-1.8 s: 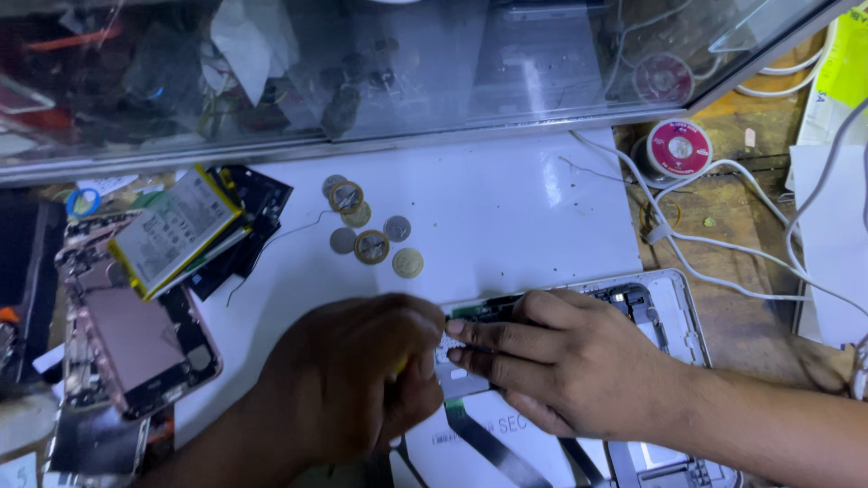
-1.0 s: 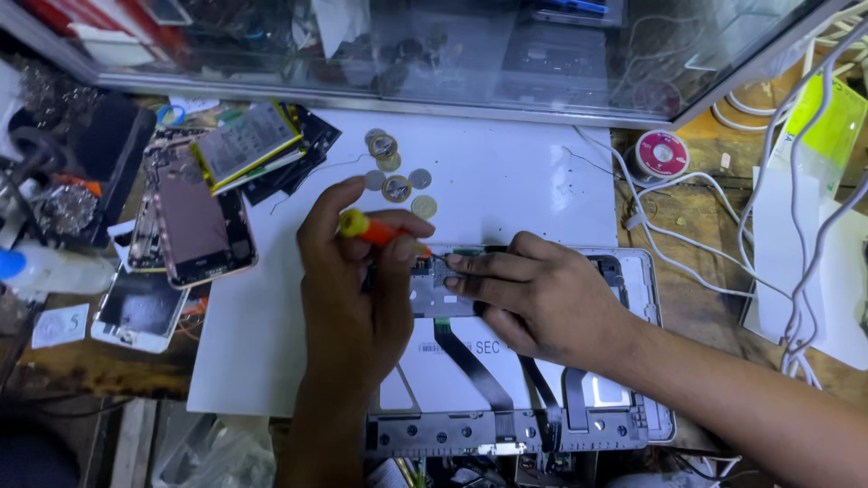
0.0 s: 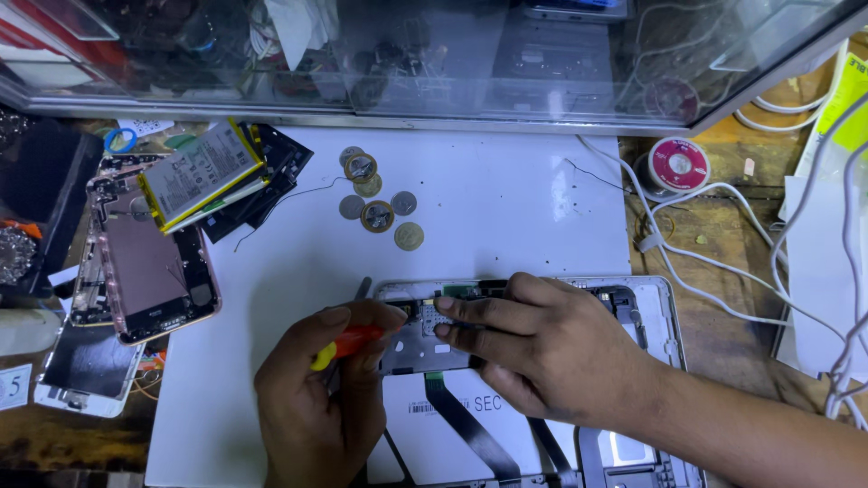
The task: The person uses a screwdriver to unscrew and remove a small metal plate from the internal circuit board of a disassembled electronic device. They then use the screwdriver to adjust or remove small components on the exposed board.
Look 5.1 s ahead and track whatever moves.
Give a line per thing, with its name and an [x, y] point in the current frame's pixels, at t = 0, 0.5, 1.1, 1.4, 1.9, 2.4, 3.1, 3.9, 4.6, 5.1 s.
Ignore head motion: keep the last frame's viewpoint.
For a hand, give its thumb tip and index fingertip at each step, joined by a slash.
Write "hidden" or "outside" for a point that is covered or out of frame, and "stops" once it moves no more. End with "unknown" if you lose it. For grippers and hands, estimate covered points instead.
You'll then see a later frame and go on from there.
orange screwdriver with yellow cap: [358, 339] [365, 336] [378, 339] [387, 327] [409, 314] [390, 317] [424, 335] [405, 320] [415, 317] [424, 314]
left hand: [368, 342]/[341, 305] [377, 335]/[354, 306] [406, 340]/[369, 313] [405, 335]/[390, 312] [409, 318]/[420, 282] [406, 316]/[403, 276] [439, 342]/[455, 309] [425, 354]/[415, 293] [408, 345]/[421, 294] [401, 340]/[415, 326]

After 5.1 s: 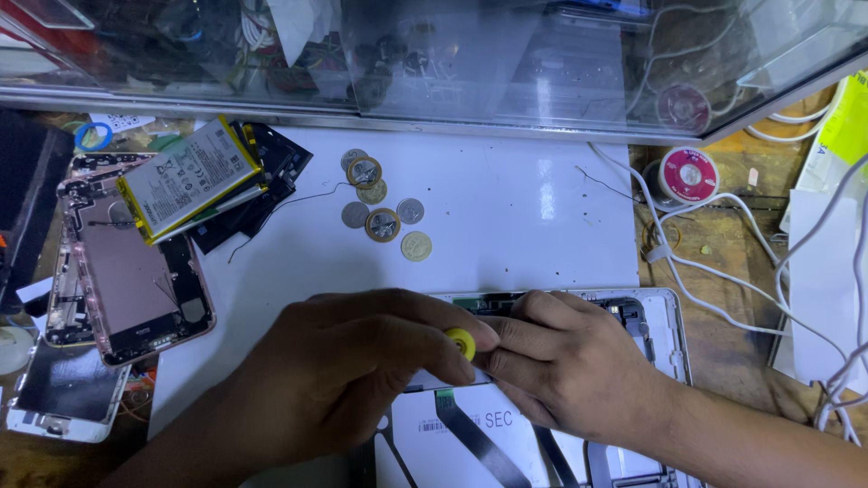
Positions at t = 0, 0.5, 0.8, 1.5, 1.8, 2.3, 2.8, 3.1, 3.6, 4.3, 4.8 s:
orange screwdriver with yellow cap: [458, 343] [423, 330] [423, 321] [431, 298] [435, 288] [440, 274] [640, 214] [561, 193] [534, 221] [536, 211] [483, 240]
left hand: [430, 367]/[455, 360] [431, 337]/[442, 304] [436, 379]/[456, 338] [444, 377]/[475, 353] [437, 358]/[470, 342] [461, 281]/[461, 213] [637, 224]/[655, 179] [567, 195]/[562, 145] [550, 210]/[563, 164] [555, 206]/[562, 159] [492, 219]/[501, 182]
right hand: [499, 377]/[484, 357] [497, 371]/[459, 345] [497, 371]/[477, 353] [499, 381]/[485, 364] [499, 382]/[467, 355] [437, 409]/[480, 356] [433, 472]/[461, 381] [425, 462]/[460, 373] [424, 451]/[454, 370] [421, 448]/[453, 371] [425, 438]/[455, 375]

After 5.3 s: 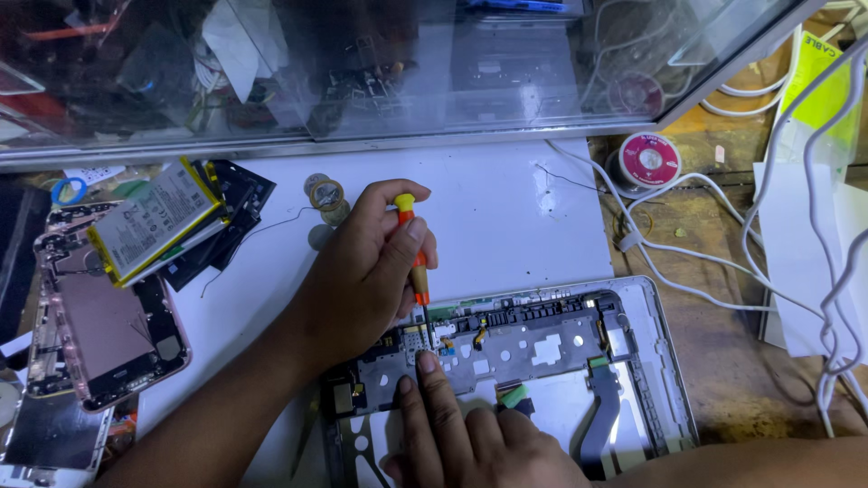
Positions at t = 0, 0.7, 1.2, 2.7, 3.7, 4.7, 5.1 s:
orange screwdriver with yellow cap: [415, 258] [416, 254] [416, 256] [416, 260] [390, 270] stops
left hand: [417, 225]/[429, 203] [427, 235]/[424, 205] [430, 234]/[422, 206] [431, 242]/[423, 197] [397, 248]/[384, 216] [398, 252]/[389, 221] [402, 256]/[390, 220]

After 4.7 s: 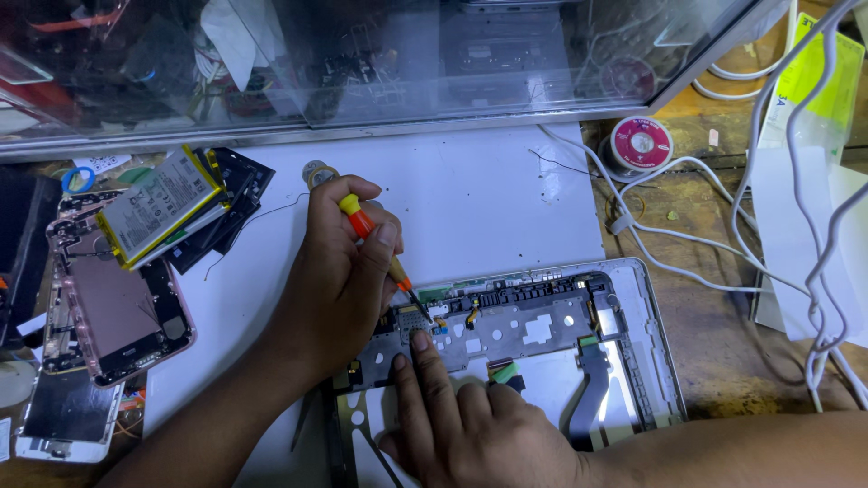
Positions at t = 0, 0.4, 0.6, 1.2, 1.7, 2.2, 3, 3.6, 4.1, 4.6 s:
left hand: [387, 229]/[379, 199] [391, 232]/[380, 198] [391, 235]/[379, 199] [392, 235]/[377, 199] [395, 241]/[381, 203] [378, 240]/[372, 209] [376, 239]/[372, 212] [375, 237]/[374, 210] [375, 240]/[370, 214] [379, 251]/[370, 222]

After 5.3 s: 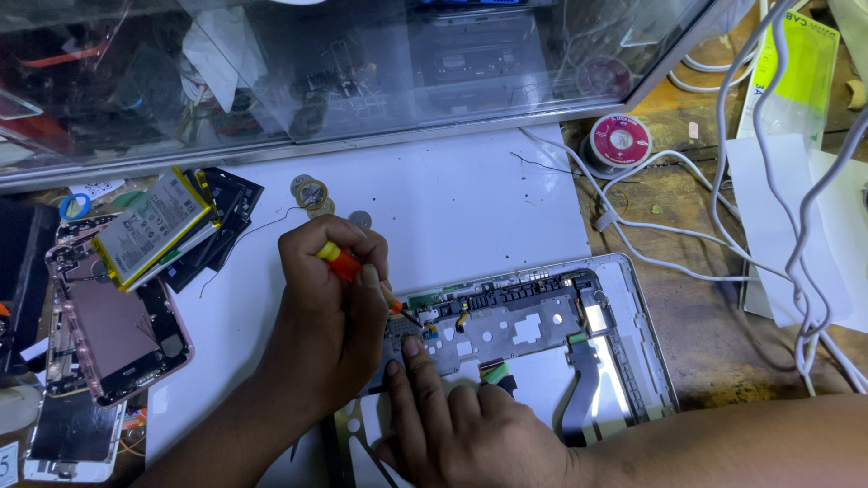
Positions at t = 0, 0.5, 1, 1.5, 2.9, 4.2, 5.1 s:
orange screwdriver with yellow cap: [366, 282] [374, 287] [400, 326] [412, 329] [428, 321] [384, 340] [397, 328]
left hand: [367, 270]/[354, 238] [380, 281]/[359, 245] [412, 330]/[409, 292] [430, 338]/[433, 295] [414, 323]/[439, 283] [386, 349]/[350, 329] [409, 340]/[381, 321]
right hand: [388, 432]/[416, 359] [389, 430]/[417, 358] [395, 433]/[435, 382] [392, 434]/[428, 371] [403, 446]/[424, 377] [397, 432]/[409, 369] [416, 423]/[430, 387]

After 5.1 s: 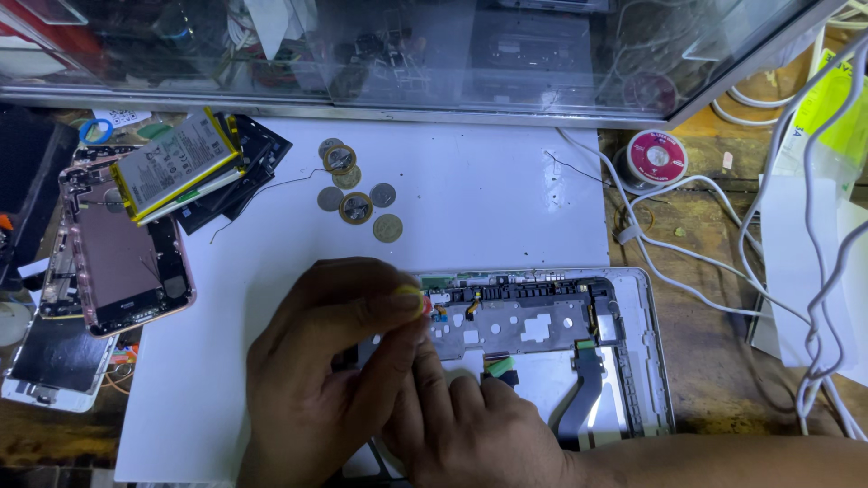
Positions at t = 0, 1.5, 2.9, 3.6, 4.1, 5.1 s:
orange screwdriver with yellow cap: [419, 300] [407, 296] [418, 314] [413, 317] [417, 318] [427, 309]
left hand: [427, 315]/[407, 288] [405, 304]/[373, 276] [416, 323]/[391, 301] [420, 322]/[393, 308] [422, 328]/[403, 317] [442, 332]/[461, 286]
right hand: [411, 404]/[430, 371] [398, 401]/[418, 349] [395, 401]/[420, 350] [395, 406]/[421, 353] [404, 411]/[420, 360] [393, 408]/[415, 356]

